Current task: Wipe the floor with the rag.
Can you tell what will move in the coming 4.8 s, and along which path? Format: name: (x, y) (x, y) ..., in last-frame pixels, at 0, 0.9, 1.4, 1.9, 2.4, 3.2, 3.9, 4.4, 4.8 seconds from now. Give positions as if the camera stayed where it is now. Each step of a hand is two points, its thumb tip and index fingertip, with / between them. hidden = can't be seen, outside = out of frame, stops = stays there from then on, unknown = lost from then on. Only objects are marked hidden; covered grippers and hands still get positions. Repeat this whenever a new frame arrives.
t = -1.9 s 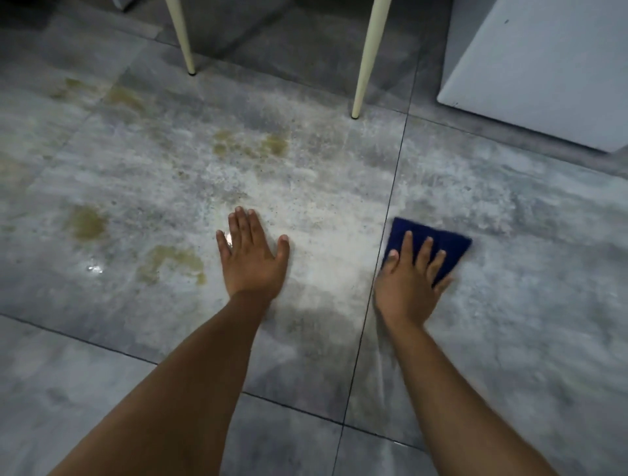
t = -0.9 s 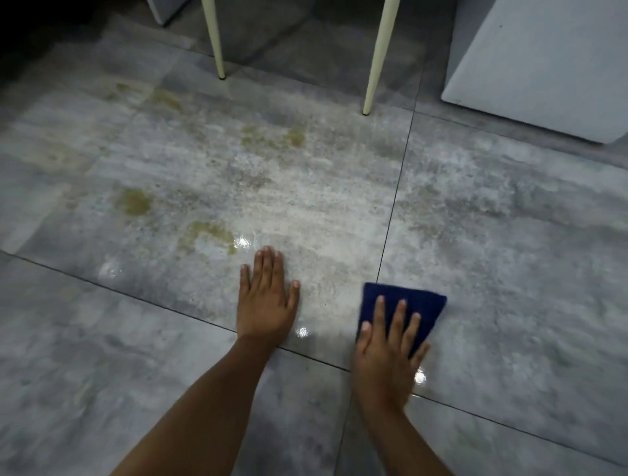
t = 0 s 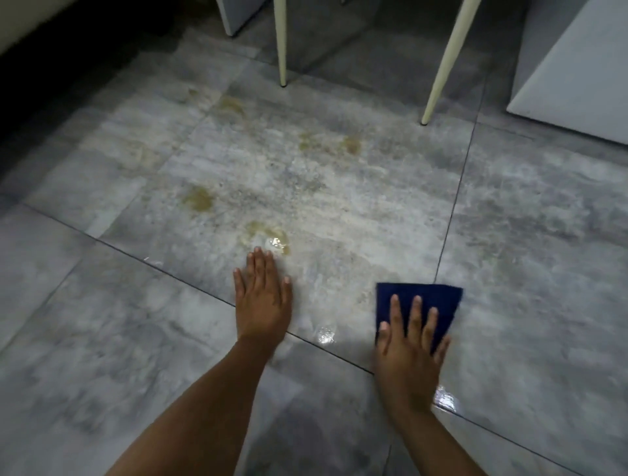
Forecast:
dark blue rag: (412, 319) (299, 242) (276, 225) (299, 212) (325, 204) (331, 168) (325, 136) (337, 151) (368, 193)
left hand: (286, 277)/(264, 251) (203, 258)/(177, 243) (204, 259)/(179, 244) (202, 258)/(178, 244) (269, 217)/(244, 202) (294, 199)/(261, 184) stops
right hand: (385, 325)/(396, 300) (278, 256)/(286, 234) (259, 239)/(266, 218) (280, 220)/(287, 198) (311, 212)/(315, 193) (319, 174)/(319, 155) (313, 138)/(313, 123) (322, 153)/(325, 136) (352, 194)/(366, 176)

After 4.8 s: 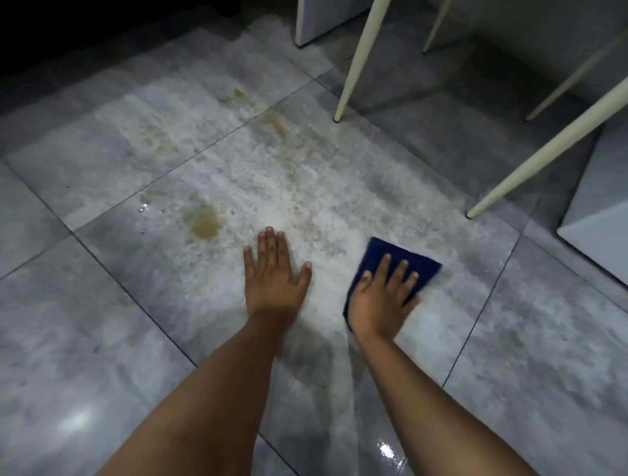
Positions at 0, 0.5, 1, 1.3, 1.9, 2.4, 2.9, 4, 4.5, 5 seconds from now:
dark blue rag: (388, 278) (326, 300) (307, 273) (281, 314) (167, 258) (168, 242) (117, 251) (259, 226) (286, 271) (300, 309)
left hand: (306, 263)/(276, 231) (246, 303)/(215, 273) (236, 303)/(212, 269) (124, 270)/(91, 245) (91, 271)/(55, 248) (84, 274)/(56, 249) (71, 278)/(40, 258) (137, 264)/(107, 238) (159, 264)/(126, 238) (159, 265)/(127, 240)
right hand: (371, 274)/(392, 257) (303, 305)/(319, 278) (291, 275)/(299, 248) (258, 319)/(272, 292) (149, 271)/(151, 242) (150, 250)/(153, 222) (101, 263)/(97, 235) (239, 223)/(255, 199) (266, 271)/(284, 246) (278, 309)/(299, 283)

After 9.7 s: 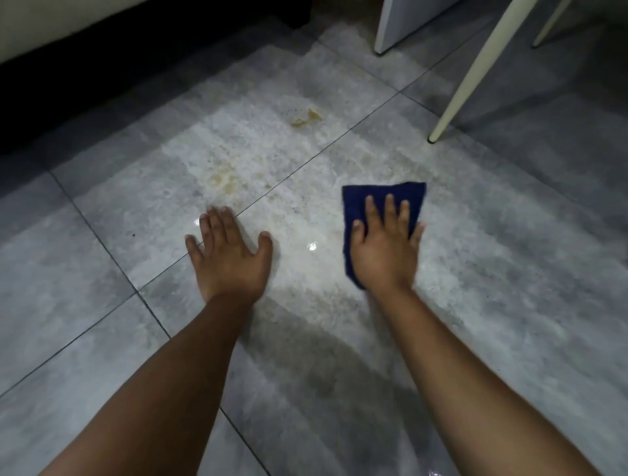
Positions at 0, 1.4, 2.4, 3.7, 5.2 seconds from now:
dark blue rag: (382, 226) (333, 266) (240, 183) (304, 120) (472, 301)
left hand: (260, 233)/(219, 207) (178, 221)/(141, 200) (181, 218)/(138, 194) (237, 185)/(200, 164) (347, 284)/(322, 254)
right hand: (362, 219)/(376, 196) (309, 261)/(330, 232) (220, 180)/(226, 154) (288, 118)/(293, 100) (449, 287)/(473, 265)

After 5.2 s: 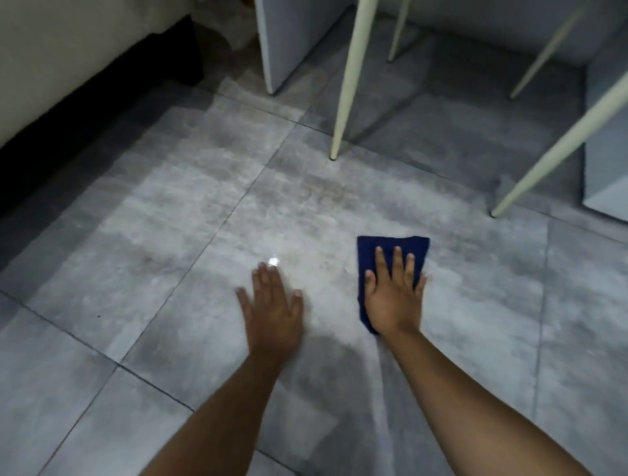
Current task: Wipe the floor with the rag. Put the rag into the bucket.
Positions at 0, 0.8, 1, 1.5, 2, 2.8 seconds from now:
dark blue rag: (390, 275) (452, 359) (491, 348) (595, 457) outside hidden
left hand: (296, 294)/(271, 276) (313, 298)/(284, 269) (315, 299)/(285, 270) (496, 405)/(469, 347) (502, 407)/(476, 350) outside
right hand: (371, 270)/(384, 248) (430, 350)/(446, 327) (472, 339)/(486, 316) (572, 442)/(585, 422) outside unknown

